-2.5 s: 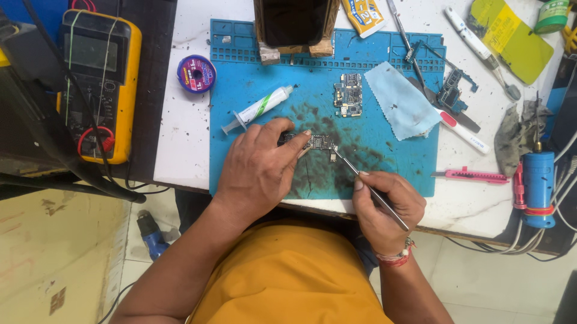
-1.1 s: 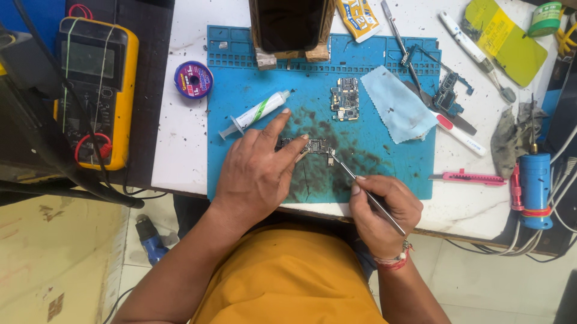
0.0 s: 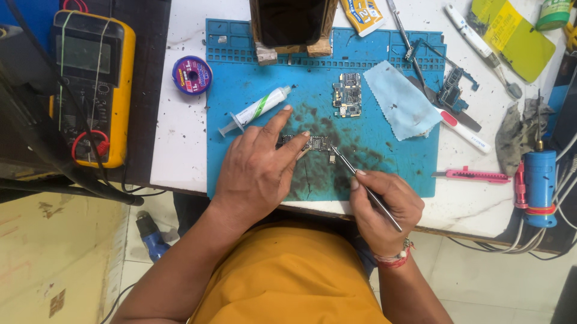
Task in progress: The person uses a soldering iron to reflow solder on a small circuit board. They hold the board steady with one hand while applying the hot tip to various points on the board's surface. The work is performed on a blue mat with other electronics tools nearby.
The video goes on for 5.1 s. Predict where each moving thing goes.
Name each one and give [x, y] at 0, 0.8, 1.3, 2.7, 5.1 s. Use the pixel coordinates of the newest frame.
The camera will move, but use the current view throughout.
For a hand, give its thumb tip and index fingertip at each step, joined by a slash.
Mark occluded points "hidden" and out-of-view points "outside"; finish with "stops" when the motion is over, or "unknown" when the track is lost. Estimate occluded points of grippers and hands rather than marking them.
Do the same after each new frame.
metal tweezers: [366, 188] [368, 195] [368, 195] [366, 201] [400, 107]
right hand: [358, 181]/[362, 174] [358, 184]/[361, 181] [358, 186]/[361, 181] [357, 192]/[361, 189] [370, 173]/[384, 166]

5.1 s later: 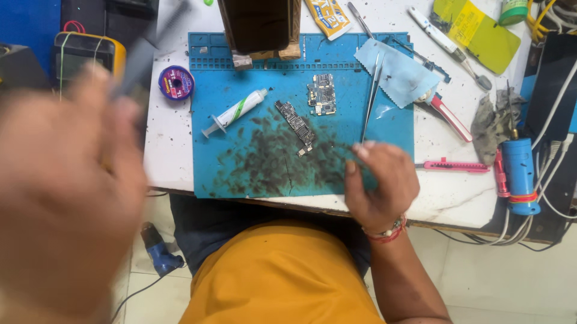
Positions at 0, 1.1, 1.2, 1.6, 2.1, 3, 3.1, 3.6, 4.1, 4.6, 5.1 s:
right hand: [348, 158]/[358, 149] [344, 184]/[355, 179] [342, 184]/[353, 180] [338, 181]/[346, 178] [337, 182]/[346, 178] [335, 181]/[344, 175] stops

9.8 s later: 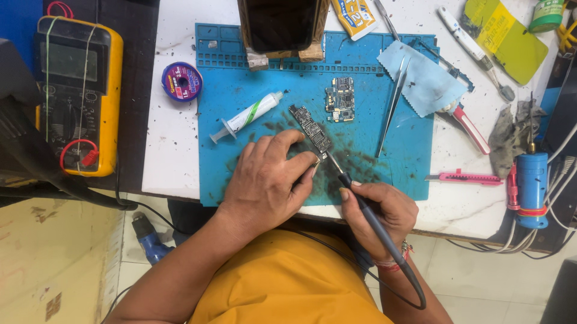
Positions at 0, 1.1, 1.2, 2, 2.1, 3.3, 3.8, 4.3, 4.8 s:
long narrow dark circuit board: [310, 130] [310, 129] [310, 128] [311, 129] [310, 129] [306, 147] [317, 167] stops
gray corded soldering iron: [371, 220] [371, 220] [371, 219] [370, 221] [370, 221] [390, 219] [389, 218] [366, 209] [359, 209]
left hand: [311, 173]/[310, 158] [311, 173]/[310, 159] [311, 173]/[310, 159] [310, 173]/[310, 158] [311, 173]/[311, 159] [301, 167]/[305, 142] [297, 183]/[299, 150] [297, 178]/[290, 140] [298, 178]/[290, 140]
right hand: [345, 190]/[355, 186] [345, 189]/[355, 186] [344, 190]/[354, 186] [342, 191]/[353, 187] [343, 190]/[353, 186] [368, 189]/[379, 184] [364, 188]/[375, 182] [335, 187]/[341, 179] [326, 184]/[333, 177]

